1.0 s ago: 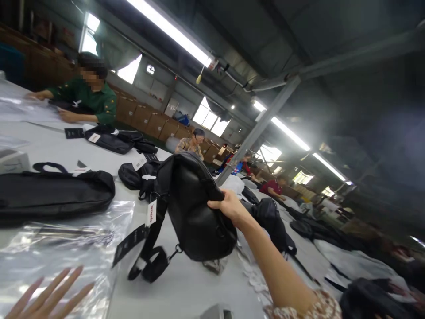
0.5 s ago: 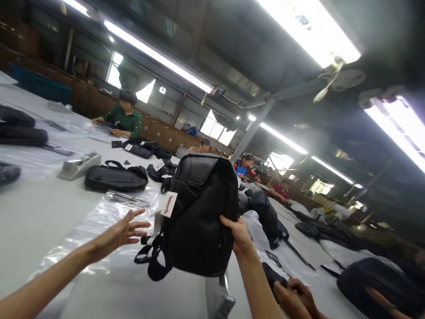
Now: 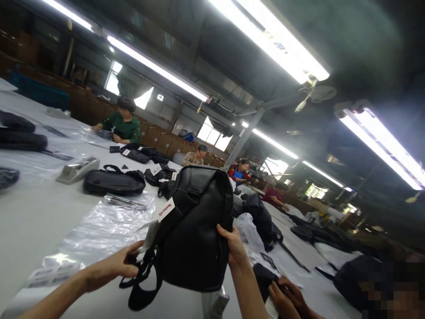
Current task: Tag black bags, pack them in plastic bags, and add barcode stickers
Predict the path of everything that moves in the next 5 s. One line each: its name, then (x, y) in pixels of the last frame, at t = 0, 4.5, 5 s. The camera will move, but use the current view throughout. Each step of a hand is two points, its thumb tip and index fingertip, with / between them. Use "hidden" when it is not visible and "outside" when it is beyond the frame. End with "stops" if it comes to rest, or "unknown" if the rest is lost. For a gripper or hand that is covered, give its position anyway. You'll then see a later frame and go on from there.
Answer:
black sling bag with hang tags: (194, 229) (196, 177) (178, 248)
right hand: (216, 225)/(216, 220) (205, 175)/(205, 175) unknown

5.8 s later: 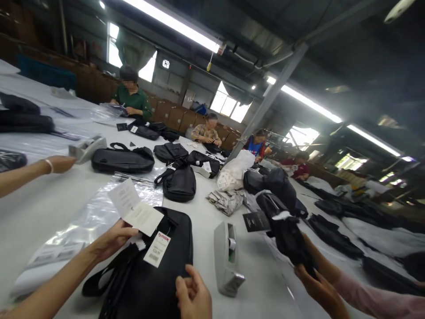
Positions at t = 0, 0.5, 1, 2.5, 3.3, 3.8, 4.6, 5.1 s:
black sling bag with hang tags: (156, 266) (152, 264) (150, 275) (153, 277) (154, 273) (156, 267) stops
left hand: (139, 225)/(144, 214) (122, 236)/(124, 240) unknown
right hand: (191, 255)/(191, 252) (171, 243)/(168, 246) (181, 242)/(178, 244) (176, 249)/(176, 248) (179, 246)/(182, 244) (171, 247)/(171, 247) (186, 232)/(185, 226) (183, 233)/(181, 246)

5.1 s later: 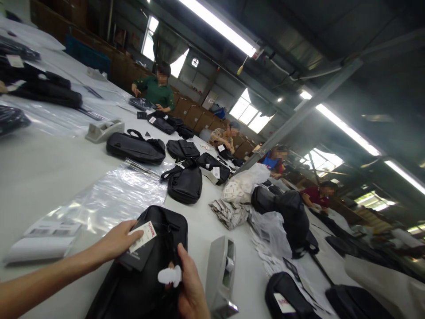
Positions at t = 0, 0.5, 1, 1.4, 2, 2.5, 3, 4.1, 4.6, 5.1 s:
black sling bag with hang tags: (145, 269) (149, 264) (149, 260) (152, 256) (153, 256) (142, 272) (142, 290) (148, 265) (157, 242) (156, 234)
left hand: (144, 229)/(143, 232) (149, 224)/(147, 226) (147, 203)/(146, 200) (153, 223)/(151, 227) (159, 213)/(157, 213) (180, 223)/(175, 232) (176, 231)/(168, 231) unknown
right hand: (181, 241)/(176, 256) (184, 234)/(179, 250) (182, 238)/(185, 269) (191, 245)/(182, 270) (180, 240)/(180, 271) (172, 242)/(176, 240) (148, 288)/(147, 282) (180, 244)/(193, 226) (165, 247)/(170, 231) (171, 212)/(171, 209)

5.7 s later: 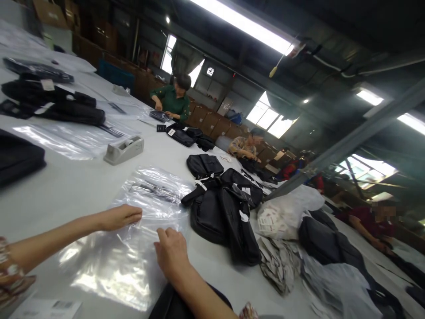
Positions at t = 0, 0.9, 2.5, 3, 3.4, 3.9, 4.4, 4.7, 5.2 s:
black sling bag with hang tags: (186, 308) (186, 308) (186, 308) (186, 308) (186, 308) (186, 308) outside outside outside
clear plastic bag: (129, 239) (131, 238) (174, 255) (233, 255) (261, 235) (234, 244) (231, 260) stops
left hand: (144, 215)/(133, 222) (153, 226)/(148, 230) unknown
right hand: (153, 248)/(157, 234) (149, 236)/(150, 240) (228, 264)/(235, 268) (256, 239)/(263, 261) (264, 266)/(272, 288) outside/(233, 289) outside/(195, 301) outside outside

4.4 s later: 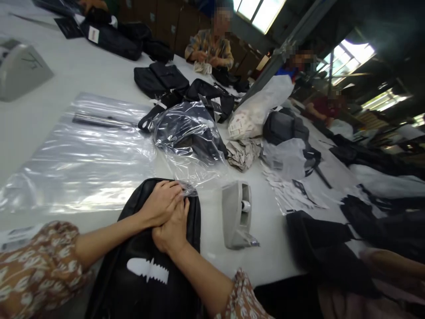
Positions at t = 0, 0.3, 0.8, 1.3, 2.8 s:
black sling bag with hang tags: (147, 255) (147, 273) (152, 256) (165, 221) (165, 221)
clear plastic bag: (186, 146) (186, 146) (186, 146) (180, 145) (200, 141)
left hand: (181, 193)/(183, 196) (178, 195)/(181, 192) (174, 205)/(180, 201) (175, 175)/(172, 181) (174, 139)/(173, 131)
right hand: (155, 218)/(168, 189) (124, 280)/(153, 227) (130, 290)/(140, 248) (217, 194)/(240, 181) (207, 181)/(210, 185)

